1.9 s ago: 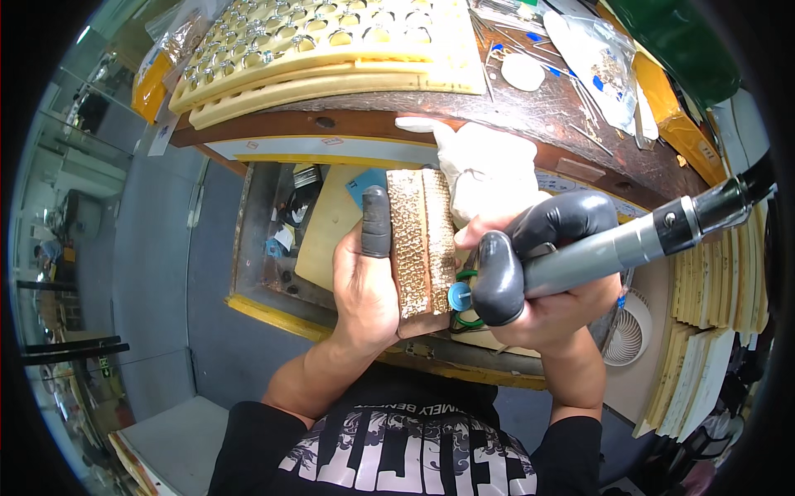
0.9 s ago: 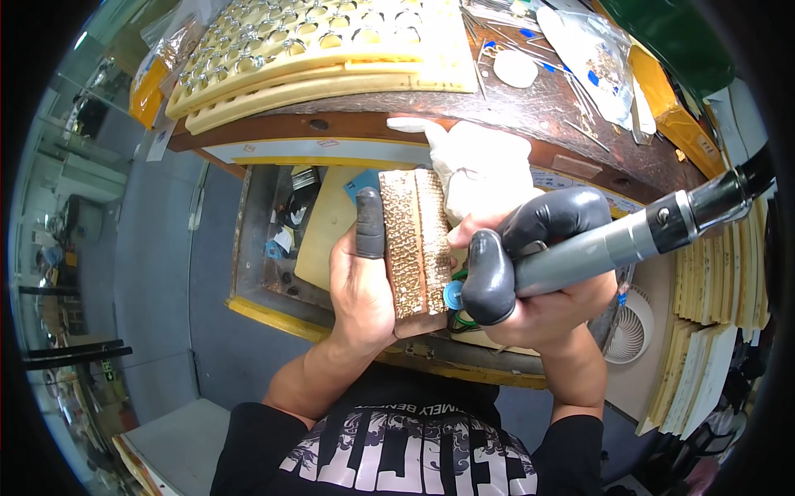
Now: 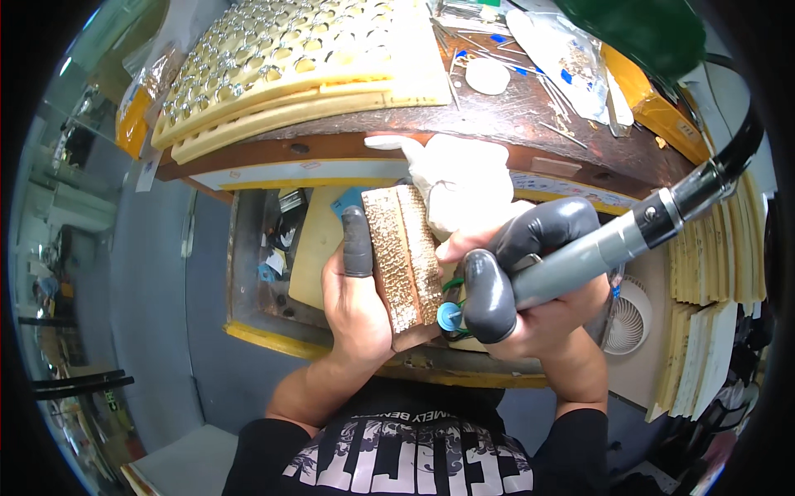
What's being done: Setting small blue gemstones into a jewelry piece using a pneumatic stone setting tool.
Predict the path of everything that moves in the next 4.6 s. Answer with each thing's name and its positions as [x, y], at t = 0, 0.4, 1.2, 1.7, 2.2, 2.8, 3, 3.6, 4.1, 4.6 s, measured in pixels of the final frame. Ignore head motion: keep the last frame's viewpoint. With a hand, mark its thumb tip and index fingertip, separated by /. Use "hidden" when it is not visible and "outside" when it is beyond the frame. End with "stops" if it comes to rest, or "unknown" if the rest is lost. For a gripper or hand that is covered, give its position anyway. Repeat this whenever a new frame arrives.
gray rotary handpiece with blue disc: [589, 257] [585, 252] [578, 240] [582, 241] [582, 241] [578, 240] [583, 236] [584, 242] [575, 239] [572, 237]
left hand: [336, 220]/[403, 222] [337, 222]/[407, 224] [332, 221]/[398, 211] [330, 228]/[398, 213] [327, 236]/[400, 227] [326, 236]/[404, 232] [326, 234]/[405, 230] [325, 233]/[402, 230] [328, 236]/[406, 233] [325, 242]/[405, 229]
right hand: [468, 271]/[478, 240] [470, 260]/[498, 241] [473, 248]/[498, 247] [468, 249]/[494, 250] [461, 256]/[491, 251] [457, 260]/[490, 254] [455, 258]/[489, 253] stops

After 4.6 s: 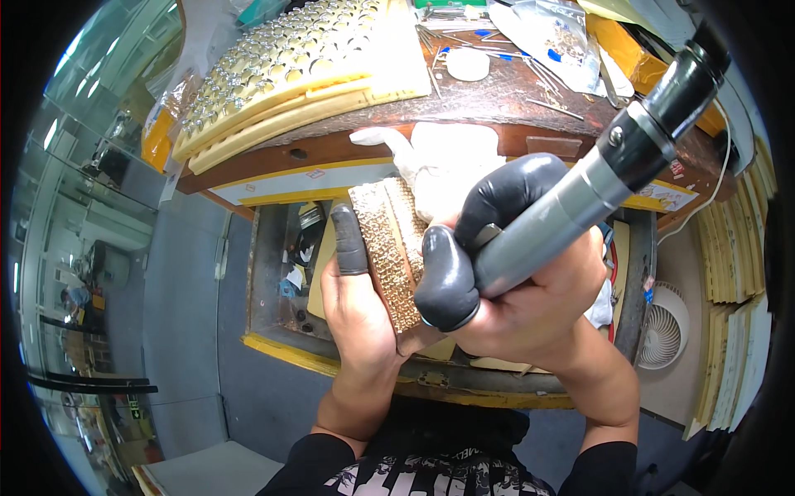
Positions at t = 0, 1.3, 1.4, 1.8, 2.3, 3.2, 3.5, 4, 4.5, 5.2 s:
gray rotary handpiece with blue disc: [566, 205] [573, 199] [580, 199] [578, 214] [581, 213] [571, 214] [563, 207] [558, 209] [571, 208] [571, 209]
left hand: [316, 236]/[396, 223] [320, 233]/[395, 221] [321, 234]/[396, 223] [319, 232]/[393, 219] [331, 226]/[398, 214] [325, 232]/[395, 221] [345, 232]/[390, 218] [350, 234]/[384, 211] [336, 232]/[393, 223] [319, 232]/[394, 222]

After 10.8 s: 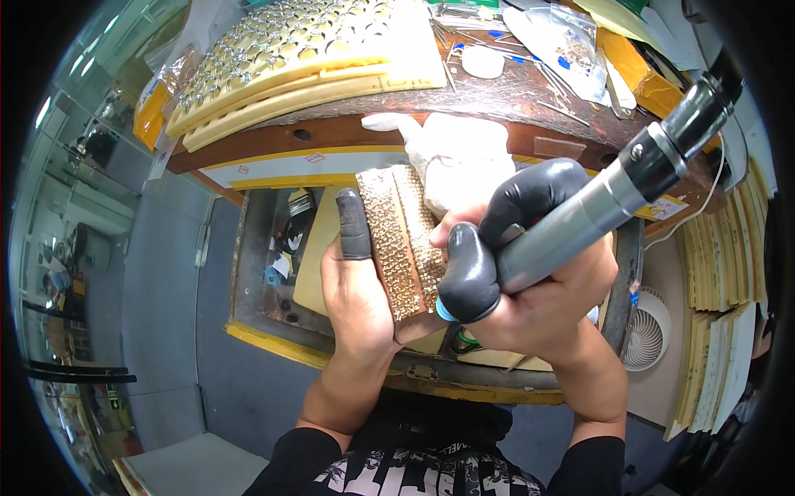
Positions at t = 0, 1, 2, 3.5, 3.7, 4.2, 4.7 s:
left hand: [328, 213]/[397, 200] [333, 215]/[397, 204] [331, 214]/[399, 203] [332, 217]/[405, 213] stops

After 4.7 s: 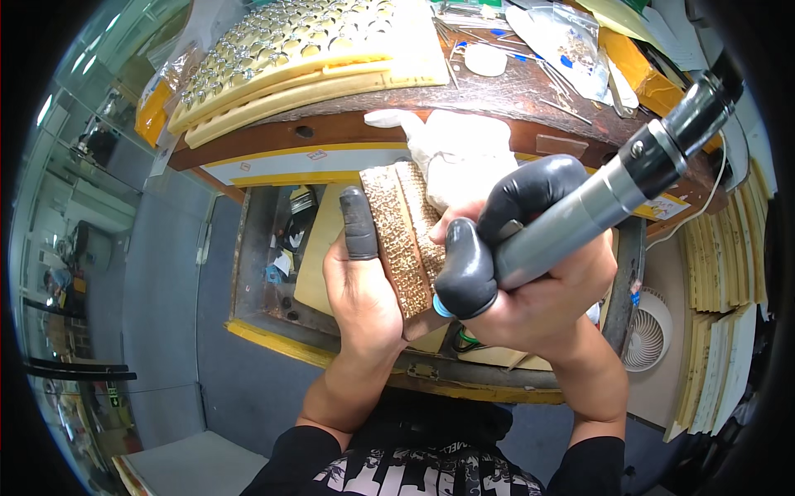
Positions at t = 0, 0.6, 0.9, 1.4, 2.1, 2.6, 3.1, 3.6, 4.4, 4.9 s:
gray rotary handpiece with blue disc: [586, 207] [594, 208] [595, 210] [592, 209] [594, 213] [591, 215] [587, 213] [596, 216] [587, 218] [601, 217]
right hand: [454, 227]/[478, 215] [455, 227]/[489, 213] [451, 231]/[490, 212] [454, 228]/[490, 210] [453, 231]/[488, 214] [447, 236]/[483, 213] [449, 236]/[479, 215] [463, 240]/[489, 225] [455, 237]/[485, 223] [466, 240]/[491, 221]

